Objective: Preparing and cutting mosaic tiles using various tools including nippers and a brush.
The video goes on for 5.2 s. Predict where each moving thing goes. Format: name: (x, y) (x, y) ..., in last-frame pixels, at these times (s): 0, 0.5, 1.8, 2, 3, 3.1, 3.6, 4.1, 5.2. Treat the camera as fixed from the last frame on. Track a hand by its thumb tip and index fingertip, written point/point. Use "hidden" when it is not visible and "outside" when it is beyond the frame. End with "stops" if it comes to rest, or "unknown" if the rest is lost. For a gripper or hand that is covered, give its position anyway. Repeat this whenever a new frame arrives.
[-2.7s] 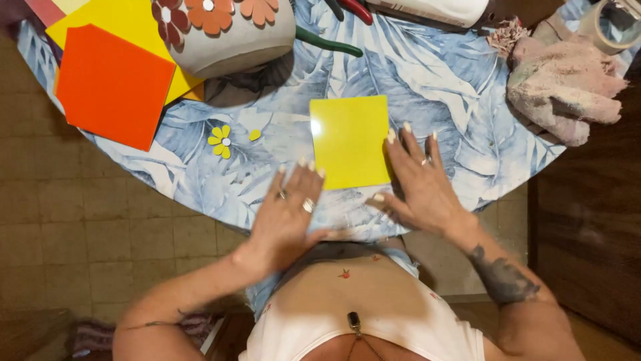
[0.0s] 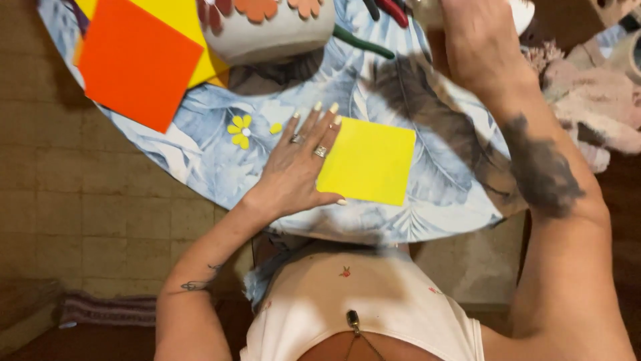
left hand: (341, 205)/(338, 124) (337, 226)/(319, 169) (336, 226)/(315, 170) (335, 226)/(315, 171) (338, 233)/(316, 172) (338, 242)/(316, 172) stops
right hand: (434, 40)/outside (443, 215)/(442, 195) (437, 210)/(437, 197) (436, 211)/(436, 197) (436, 213)/(439, 201) (436, 214)/(442, 204) stops

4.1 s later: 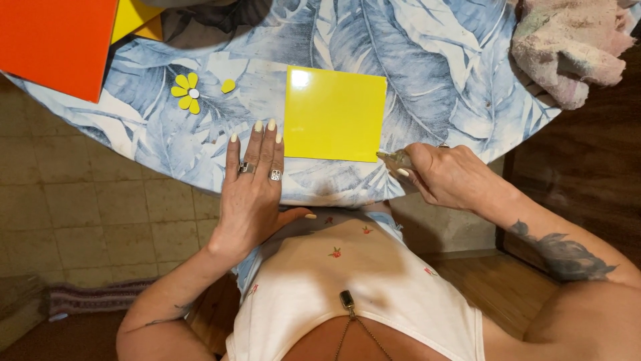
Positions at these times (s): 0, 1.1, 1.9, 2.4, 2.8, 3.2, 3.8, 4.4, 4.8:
right hand: (413, 172)/(420, 160) (412, 168)/(421, 162) (410, 168)/(421, 161) (412, 167)/(416, 157) (409, 169)/(419, 160) (406, 168)/(421, 158) (408, 166)/(420, 160) (401, 169)/(415, 159) (394, 170)/(412, 158)

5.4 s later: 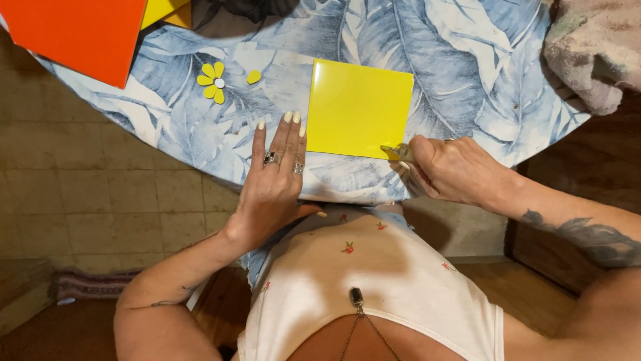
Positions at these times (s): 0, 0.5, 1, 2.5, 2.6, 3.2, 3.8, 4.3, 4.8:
clear-handled glass cutter: (401, 152) (393, 152) (384, 150) (346, 146) (343, 146) (325, 145) (412, 143) (404, 153) (498, 39)
left hand: (324, 215)/(302, 131) (322, 217)/(300, 132) (323, 216)/(300, 133) (322, 217)/(304, 136) (322, 217)/(304, 136) (325, 214)/(305, 134) (323, 168)/(321, 83) (318, 165)/(323, 67) (318, 161)/(327, 54)
right hand: (410, 166)/(429, 157) (402, 165)/(419, 155) (389, 165)/(409, 154) (355, 157)/(360, 150) (353, 156)/(357, 149) (335, 158)/(341, 145) (436, 153)/(439, 132) (425, 164)/(428, 143) (540, 34)/(543, 52)

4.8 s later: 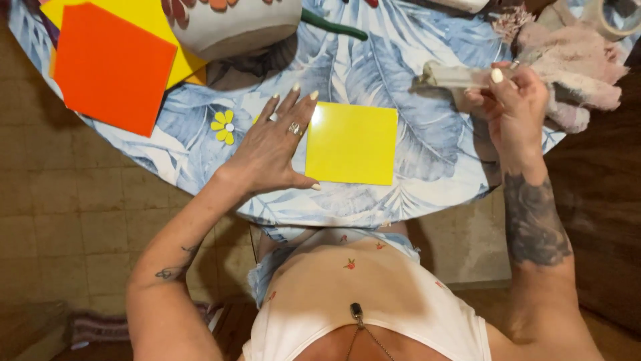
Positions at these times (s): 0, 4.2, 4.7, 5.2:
left hand: (315, 189)/(317, 99) outside outside (327, 130)/(331, 45)

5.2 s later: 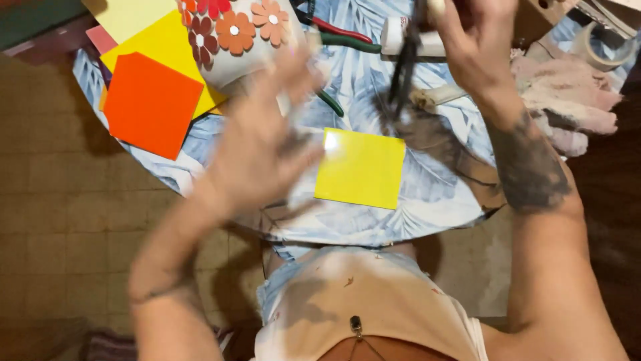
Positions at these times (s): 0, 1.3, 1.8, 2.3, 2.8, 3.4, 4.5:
yellow square tile: (361, 167) (378, 165) (353, 138) (353, 120) (360, 124) (359, 125) (370, 130)
black-handled pliers: (406, 65) (422, 147) (448, 154) (432, 194) (423, 192) (419, 193) (424, 190)
left hand: (325, 145)/(325, 75) (387, 226)/(368, 151) (326, 149)/(334, 126) (317, 135)/(329, 111) (320, 135)/(332, 114) (317, 138)/(331, 117) (316, 130)/(319, 150)
right hand: outside/(432, 3) (408, 164)/(414, 158) (450, 179)/(448, 182) (456, 212)/(437, 214) (442, 206)/(451, 221) (437, 205)/(444, 220) (448, 215)/(446, 199)

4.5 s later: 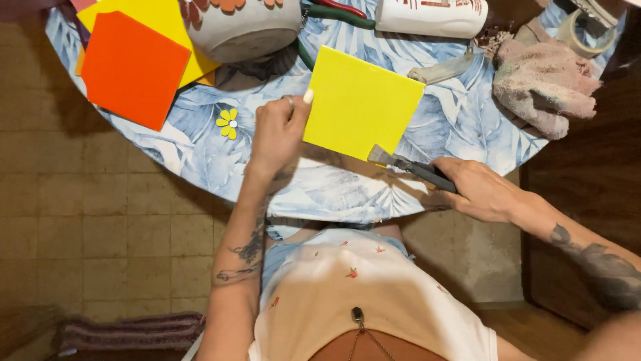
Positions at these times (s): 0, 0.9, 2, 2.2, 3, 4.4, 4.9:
yellow square tile: (362, 106) (363, 104) (345, 109) (345, 112) (450, 75) (52, 123) (86, 166)
black-handled pliers: (413, 168) (410, 164) (446, 125) (432, 116) (430, 141) stops
narrow yellow tile strip: hidden (347, 146) (353, 160) (351, 167) (357, 162) (308, 163) (308, 163)
orange-red tile: (135, 70) (135, 70) (135, 70) (135, 70) (135, 70) (135, 70) (126, 86)
left hand: (307, 100)/(310, 121) (314, 80)/(315, 103) (307, 103)/(308, 117) (299, 107)/(310, 122) (326, 103)/(321, 117) (58, 171)/(58, 157) (69, 201)/(72, 180)
right hand: (435, 192)/(434, 177) (433, 189)/(435, 182) (457, 154)/(454, 115) (433, 148)/(446, 111) (483, 109)/(476, 101) (146, 109)/(132, 102) (181, 103)/(71, 67)

